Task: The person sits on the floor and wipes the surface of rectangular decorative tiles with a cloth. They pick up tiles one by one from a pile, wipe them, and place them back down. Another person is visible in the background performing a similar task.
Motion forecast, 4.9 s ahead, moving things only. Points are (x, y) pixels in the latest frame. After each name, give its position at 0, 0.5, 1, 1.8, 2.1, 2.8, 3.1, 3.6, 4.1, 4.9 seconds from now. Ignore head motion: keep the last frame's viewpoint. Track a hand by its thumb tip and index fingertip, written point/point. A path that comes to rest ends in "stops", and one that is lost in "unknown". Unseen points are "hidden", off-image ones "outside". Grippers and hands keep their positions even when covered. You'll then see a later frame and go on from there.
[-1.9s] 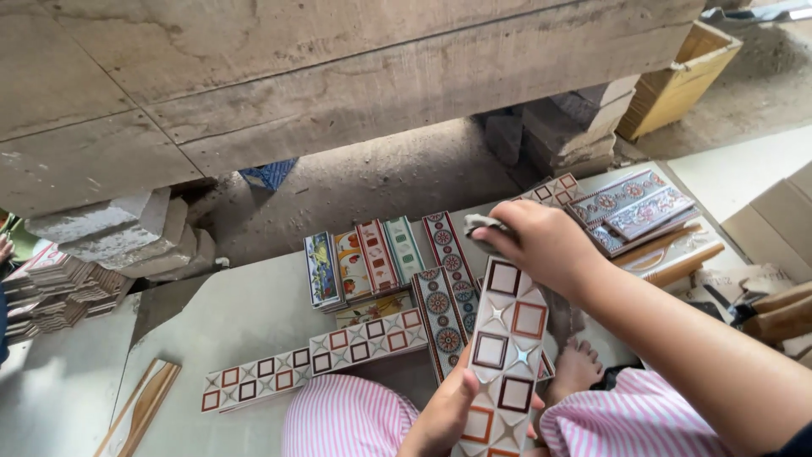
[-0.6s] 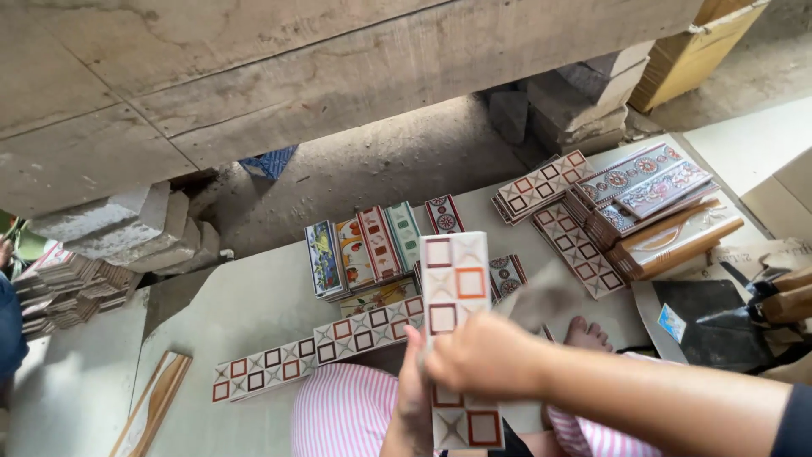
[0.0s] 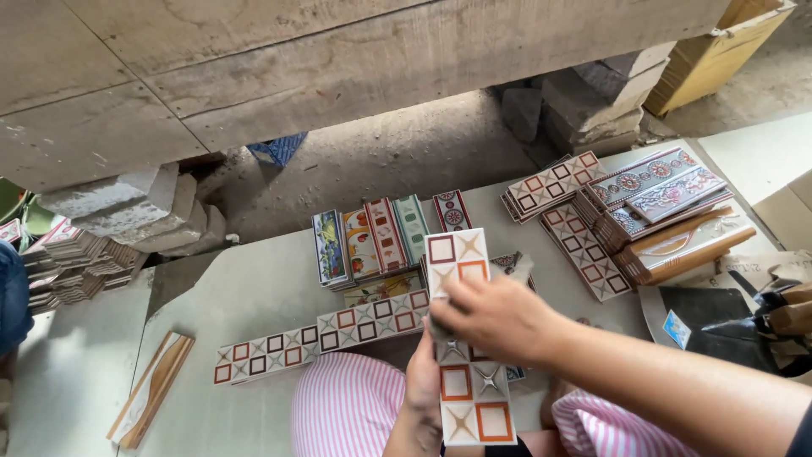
white tile with squares and stars: (468, 335) (442, 327) (480, 346) (461, 338) (470, 348) (479, 356) (473, 349) (479, 358) (465, 336) (465, 342)
grey wiping cloth: (440, 324) (432, 379) (468, 257) (460, 372) (467, 273) (511, 328) (456, 340) (508, 251) (516, 214) (484, 250)
left hand: (425, 317)/(461, 319) (399, 315)/(453, 299) (438, 321)/(504, 320) (422, 320)/(465, 312) (433, 326)/(479, 316) (494, 368)/(480, 305) (496, 357)/(484, 314) (492, 361)/(480, 305) (434, 336)/(473, 309) (430, 327)/(447, 311)
right hand: (454, 323)/(445, 308) (451, 382)/(428, 384) (479, 262)/(473, 248) (463, 360)/(470, 352) (462, 274)/(461, 264) (489, 282)/(486, 275) (477, 337)/(472, 326) (500, 232)/(498, 231) (517, 208)/(510, 211) (482, 256)/(501, 270)

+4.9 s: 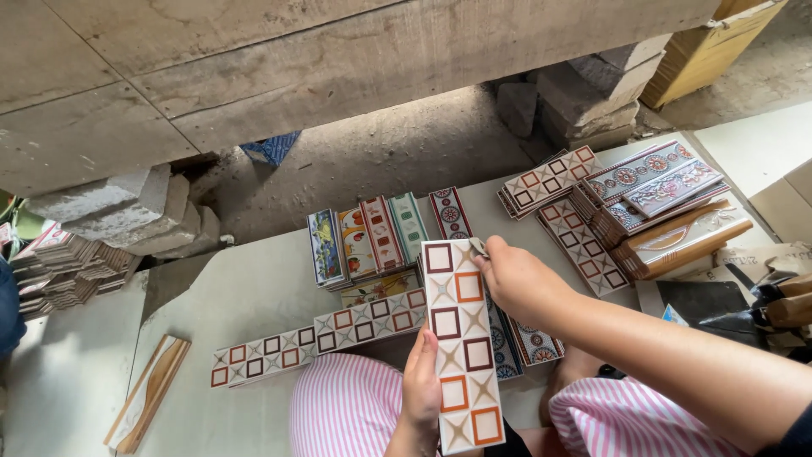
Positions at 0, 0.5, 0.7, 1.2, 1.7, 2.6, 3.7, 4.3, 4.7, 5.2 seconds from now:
white tile with squares and stars: (462, 344) (463, 336) (448, 330) (416, 336) (336, 335) (250, 356) (257, 358) (263, 357) stops
grey wiping cloth: (480, 250) (499, 247) (462, 240) (424, 334) (437, 399) (331, 395) (338, 393) stops
left hand: (426, 329)/(443, 312) (423, 325)/(452, 307) (409, 320)/(461, 303) (378, 316)/(420, 301) (309, 345)/(333, 321) (259, 360)/(262, 362) (286, 379)/(274, 323) (279, 360)/(289, 327) stops
right hand: (477, 256)/(496, 270) (518, 214)/(507, 227) (469, 251)/(467, 251) (420, 410)/(421, 395) (385, 371)/(396, 365) (271, 348)/(294, 342) (305, 345)/(299, 346) (313, 344)/(304, 345) stops

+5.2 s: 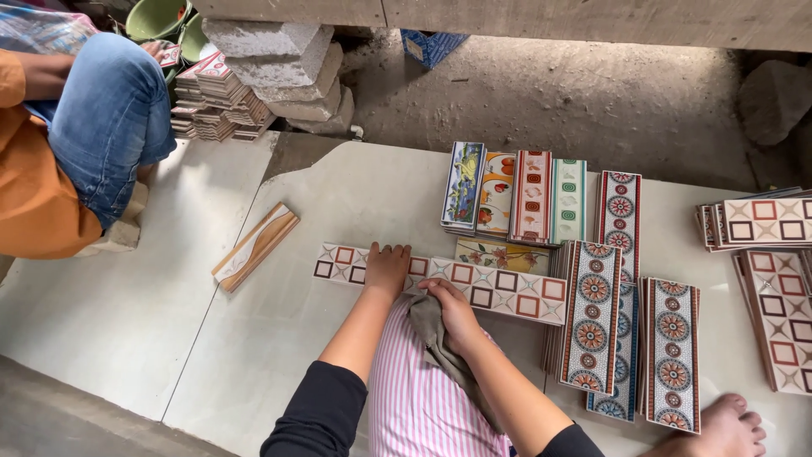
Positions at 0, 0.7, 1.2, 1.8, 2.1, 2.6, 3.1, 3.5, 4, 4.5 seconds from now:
grey wiping cloth: (436, 339) (478, 345) (513, 302) (516, 296) (516, 311) (515, 318) (514, 318) (511, 317) stops
left hand: (385, 281)/(405, 248) (411, 273)/(424, 229) (505, 300)/(480, 260) stops
right hand: (432, 285)/(423, 283) (481, 277)/(463, 278) (518, 296)/(519, 275) (523, 306)/(513, 293) (526, 299)/(522, 288) (528, 297)/(527, 293) (526, 294)/(529, 290) (523, 295)/(526, 289) (512, 300)/(518, 296) (511, 297)/(515, 294)

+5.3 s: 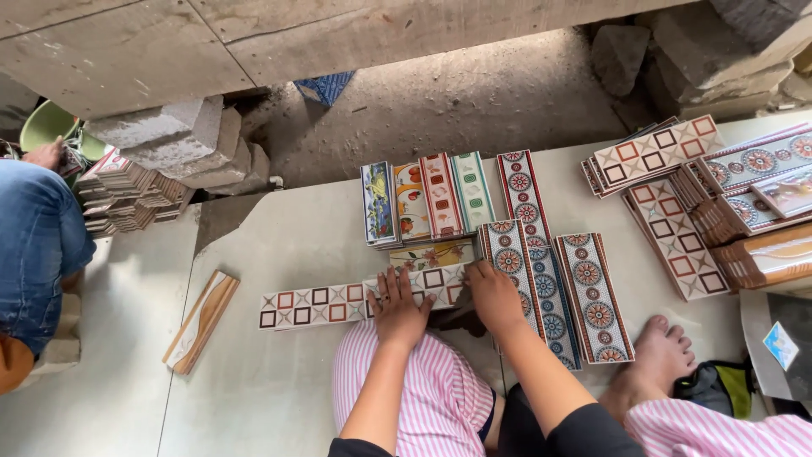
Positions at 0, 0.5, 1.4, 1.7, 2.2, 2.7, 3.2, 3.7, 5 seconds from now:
grey wiping cloth: (462, 312) (456, 308) (448, 312) (431, 316) (439, 317) (437, 316) (480, 307) (558, 301) (651, 290)
left hand: (433, 292)/(402, 269) (432, 291)/(402, 268) (433, 293)/(403, 268) (431, 293)/(403, 269) (433, 293)/(403, 269) (433, 293)/(403, 268) (435, 301)/(403, 268) (444, 308)/(439, 264) (581, 273)/(561, 237)
right hand: (467, 279)/(472, 275) (473, 280)/(476, 277) (461, 277)/(462, 275) (441, 294)/(443, 291) (453, 288)/(452, 286) (450, 293)/(448, 289) (480, 278)/(479, 278) (533, 274)/(546, 261) (667, 272)/(705, 267)

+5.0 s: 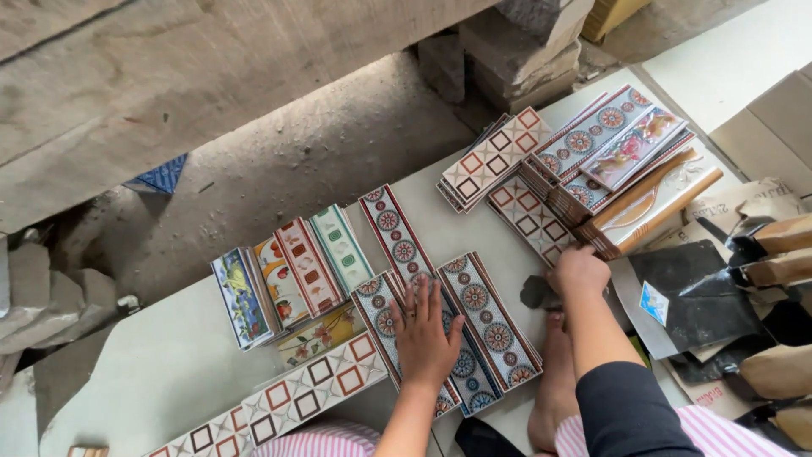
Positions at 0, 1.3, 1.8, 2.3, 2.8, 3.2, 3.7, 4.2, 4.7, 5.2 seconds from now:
grey wiping cloth: (542, 292) outside outside outside (430, 390) (554, 235) outside outside (402, 412) (461, 208)
white tile with squares and stars: (538, 228) (465, 452) outside outside outside outside outside outside outside outside
left hand: (463, 315)/(434, 281) (417, 444)/(493, 382) unknown
right hand: (548, 271)/(579, 254) outside outside outside/(353, 374) (415, 414)/(459, 366) (586, 212)/(556, 260) outside/(451, 352) outside/(360, 443) outside/(457, 272) (532, 197)/(509, 204)

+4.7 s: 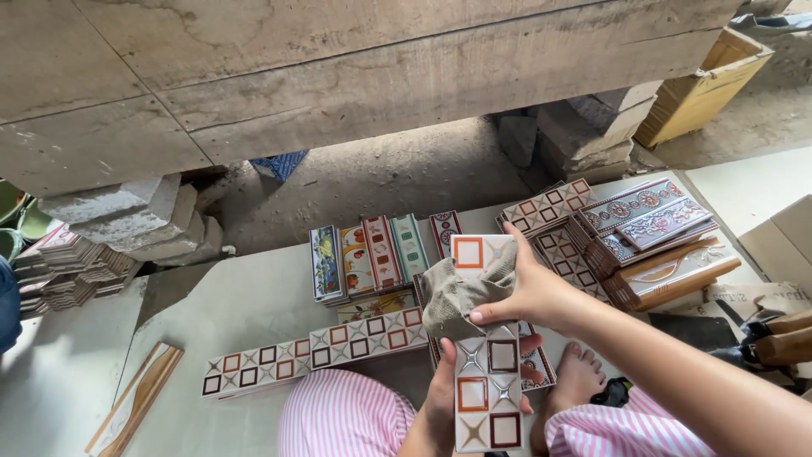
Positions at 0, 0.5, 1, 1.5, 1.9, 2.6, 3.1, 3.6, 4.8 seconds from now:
grey wiping cloth: (462, 294) (525, 182) (539, 277) (479, 268) (440, 374) (446, 308) (424, 356) (452, 362) (577, 288)
white tile with squares and stars: (486, 341) (489, 361) (471, 347) (475, 356) (458, 354) (459, 346) (443, 330) (431, 329) (467, 360)
left hand: (443, 339)/(529, 336) (446, 360)/(536, 371) (433, 346)/(513, 353) (470, 381)/(491, 358) (420, 350)/(487, 358) (426, 345)/(492, 346) (409, 325)/(475, 320) (396, 331)/(455, 313) (437, 347)/(484, 349)
right hand: (472, 311)/(512, 226) (568, 179)/(554, 185) (529, 212)/(545, 213) (473, 303)/(464, 291) (459, 364)/(463, 363) (460, 323)/(460, 316) (437, 369)/(438, 356) (460, 353)/(460, 358) (474, 324)/(483, 322)

